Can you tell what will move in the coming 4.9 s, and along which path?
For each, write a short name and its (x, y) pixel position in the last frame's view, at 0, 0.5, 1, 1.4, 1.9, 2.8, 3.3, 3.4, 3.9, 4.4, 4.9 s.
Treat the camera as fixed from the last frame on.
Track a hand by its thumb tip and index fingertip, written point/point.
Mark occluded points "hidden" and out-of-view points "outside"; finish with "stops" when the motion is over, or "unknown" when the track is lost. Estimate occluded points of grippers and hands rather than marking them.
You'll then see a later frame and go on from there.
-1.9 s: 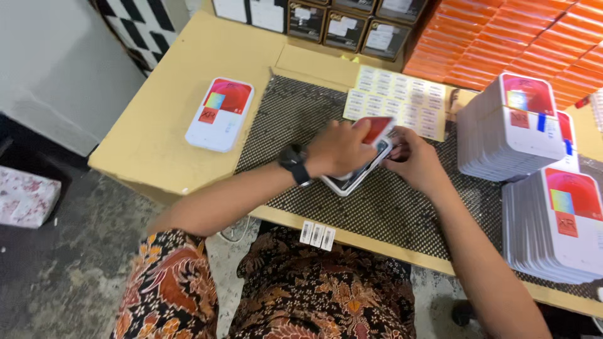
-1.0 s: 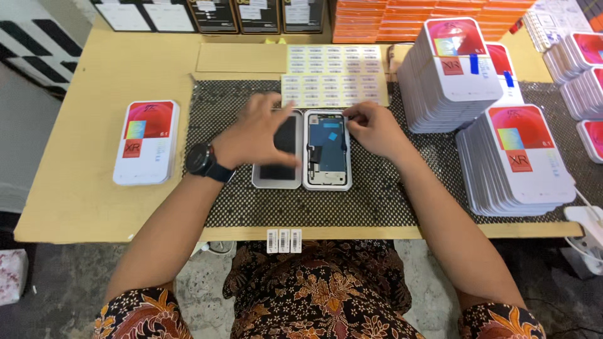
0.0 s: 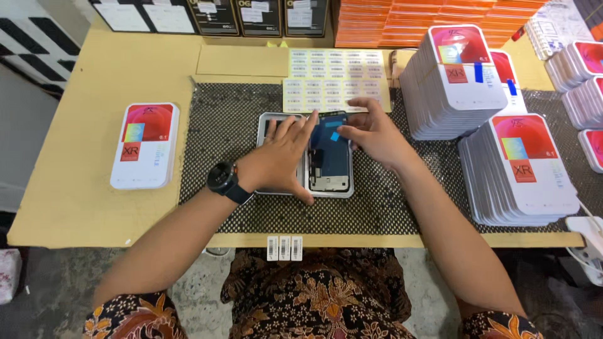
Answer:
black phone replacement screen: (330, 152) (341, 144) (341, 101) (346, 108) (339, 112) (344, 108) stops
left hand: (320, 208)/(317, 110) (319, 162)/(318, 106) (315, 148)/(323, 132) (322, 138)/(330, 123) (318, 133)/(317, 138) (322, 137)/(332, 116) (317, 131)/(326, 114) (316, 132)/(326, 114) (316, 130)/(324, 109) (316, 127)/(324, 110) (321, 140)/(327, 111)
right hand: (339, 131)/(351, 103) (361, 119)/(363, 115) (352, 119)/(349, 109) (343, 127)/(339, 122) (339, 132)/(341, 135) (344, 125)/(339, 116) (348, 128)/(342, 114) stops

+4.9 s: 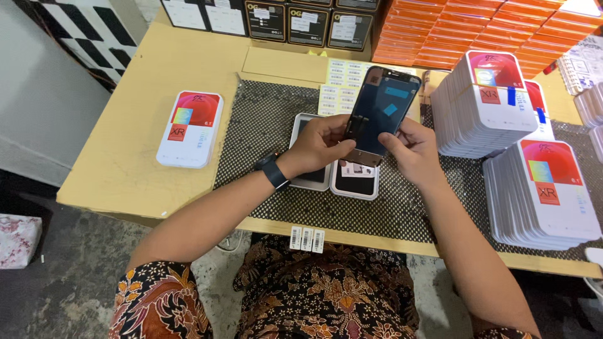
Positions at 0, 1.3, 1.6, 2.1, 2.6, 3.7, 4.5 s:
black phone replacement screen: (380, 116) (368, 100) (365, 100) (368, 101) (372, 100) (370, 108) (368, 122)
left hand: (355, 142)/(363, 117) (355, 152)/(359, 105) (357, 152)/(359, 105) (351, 151)/(362, 101) (355, 154)/(365, 102) (347, 143)/(359, 107) (344, 129)/(356, 122)
right hand: (384, 134)/(380, 122) (363, 155)/(375, 105) (362, 153)/(375, 105) (374, 146)/(373, 111) (381, 142)/(373, 117) (381, 142)/(372, 126) (387, 137)/(378, 125)

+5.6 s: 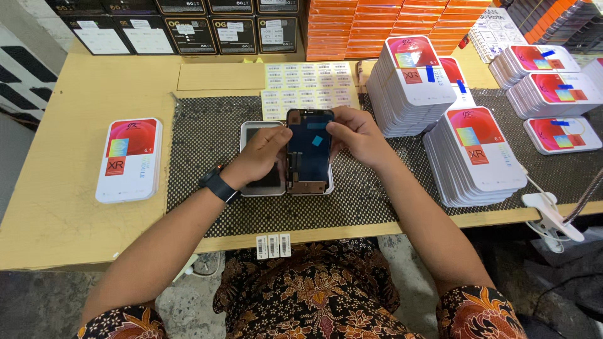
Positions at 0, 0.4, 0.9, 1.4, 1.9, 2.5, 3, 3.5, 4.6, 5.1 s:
black phone replacement screen: (309, 151) (310, 151) (316, 134) (330, 110) (313, 94) (322, 100) (318, 96) (307, 91) (306, 96) (304, 102)
left hand: (279, 130)/(290, 143) (288, 131)/(296, 101) (287, 134)/(291, 99) (298, 139)/(307, 134) (281, 120)/(280, 108) (294, 135)/(291, 119) (286, 128)/(282, 111) (274, 118)/(266, 94) (271, 126)/(261, 98) (267, 124)/(260, 101)
right hand: (328, 127)/(319, 118) (329, 122)/(319, 103) (344, 109)/(340, 88) (366, 94)/(367, 69) (374, 86)/(367, 76) (376, 85)/(379, 78) (373, 94)/(371, 90) (368, 100)/(363, 104) (370, 109)/(368, 116) (372, 108)/(372, 115)

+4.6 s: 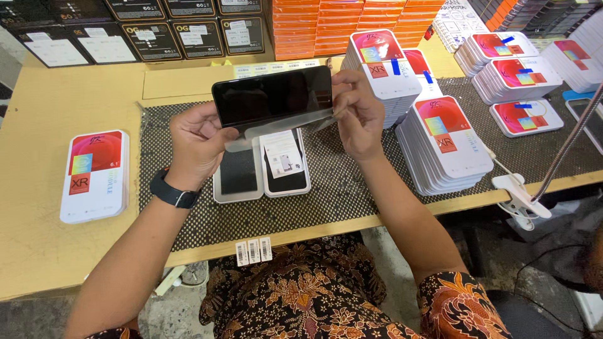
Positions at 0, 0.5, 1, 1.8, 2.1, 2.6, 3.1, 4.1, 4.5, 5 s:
left hand: (240, 131)/(227, 103) (236, 129)/(226, 105) (237, 125)/(227, 104) (254, 130)/(243, 109) (245, 123)/(231, 103) (240, 124)/(226, 101) (235, 123)/(224, 100) (234, 123)/(222, 102) (237, 125)/(226, 106) (236, 122)/(226, 106)
right hand: (338, 107)/(336, 114) (340, 106)/(340, 113) (343, 92)/(346, 83) (336, 87)/(339, 80) (329, 96)/(331, 91) (334, 108)/(333, 107) (334, 108)/(333, 108) (331, 107)/(327, 105) (333, 99)/(331, 98) (337, 94)/(338, 89)

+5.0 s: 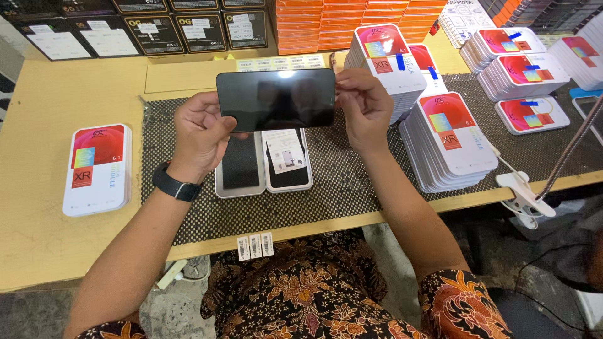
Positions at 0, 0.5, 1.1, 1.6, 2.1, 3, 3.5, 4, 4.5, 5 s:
left hand: (238, 117)/(229, 101) (232, 116)/(227, 99) (232, 115)/(229, 97) (226, 112)/(224, 96) (227, 111)/(236, 93) (237, 105)/(235, 119) (238, 106)/(230, 122) (233, 103)/(224, 123) (232, 103)/(221, 125) (233, 104)/(218, 125)
right hand: (342, 89)/(343, 85) (333, 96)/(334, 97) (332, 99)/(331, 101) (326, 103)/(327, 104) (320, 105)/(318, 106) (333, 87)/(331, 91) (335, 85)/(334, 88) (332, 87)/(331, 90) stops

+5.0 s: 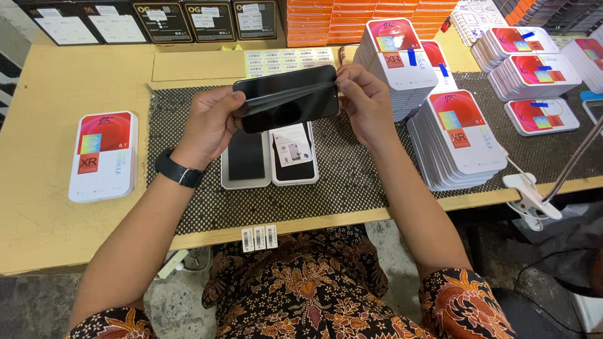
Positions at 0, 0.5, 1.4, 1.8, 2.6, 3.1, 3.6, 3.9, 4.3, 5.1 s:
black phone replacement screen: (285, 99) (282, 108) (284, 109) (284, 109) (273, 63) (291, 75) (287, 72) (270, 59) (291, 78) (269, 110)
left hand: (243, 94)/(227, 115) (248, 96)/(243, 114) (246, 95)/(231, 113) (240, 97)/(247, 97) (259, 102)/(246, 85) (272, 119)/(259, 97) (266, 118)/(253, 96) (262, 108)/(249, 90) (282, 129)/(268, 111) (271, 110)/(267, 92)
right hand: (340, 80)/(339, 84) (348, 89)/(345, 96) (346, 99)/(342, 105) (344, 100)/(342, 109) (299, 142)/(289, 97) (294, 147)/(278, 103) (345, 79)/(346, 47) (322, 101)/(311, 76) (300, 124)/(289, 121) (280, 150)/(281, 154)

